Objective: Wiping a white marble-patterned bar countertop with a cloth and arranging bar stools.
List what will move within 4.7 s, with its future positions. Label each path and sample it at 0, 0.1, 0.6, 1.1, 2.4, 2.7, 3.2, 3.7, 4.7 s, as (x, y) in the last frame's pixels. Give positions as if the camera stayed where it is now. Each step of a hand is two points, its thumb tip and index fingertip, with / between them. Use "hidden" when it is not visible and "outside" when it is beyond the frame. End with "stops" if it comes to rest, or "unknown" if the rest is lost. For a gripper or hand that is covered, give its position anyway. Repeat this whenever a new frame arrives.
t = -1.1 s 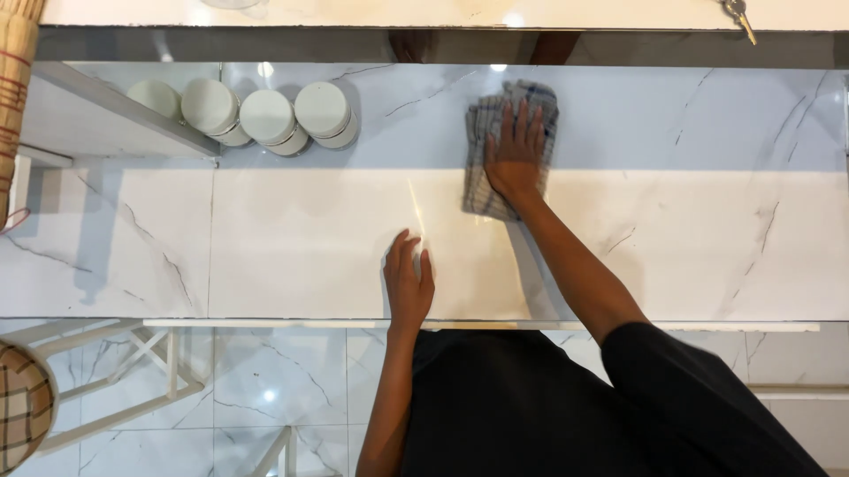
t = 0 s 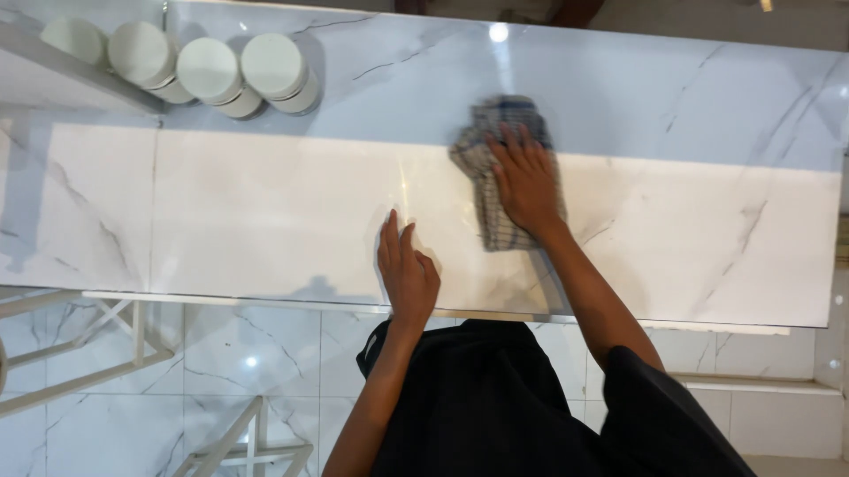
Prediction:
gray checkered cloth: (507, 172) (614, 186) (665, 120) (837, 140) outside outside outside outside outside
left hand: (416, 254)/(412, 224) (475, 255)/(468, 223) (586, 248)/(575, 216) (593, 248)/(580, 218) (580, 243)/(573, 221) (586, 244)/(575, 219) (586, 247)/(575, 223) (592, 259)/(587, 234) (598, 252)/(587, 227)
right hand: (497, 166)/(491, 135) (610, 173)/(614, 144) (651, 106)/(673, 66) (813, 133)/(820, 106) outside outside outside outside outside

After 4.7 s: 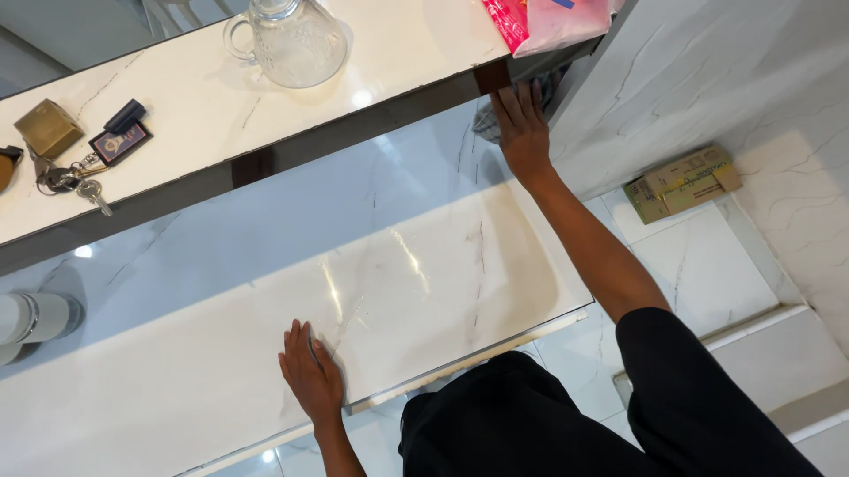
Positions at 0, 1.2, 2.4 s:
gray checkered cloth: (511, 109) (402, 265) (402, 265)
left hand: (314, 345)/(306, 325) (219, 448)/(205, 438) outside/(190, 456)
right hand: (508, 114)/(495, 87) (467, 302)/(457, 282) (496, 362)/(458, 351)

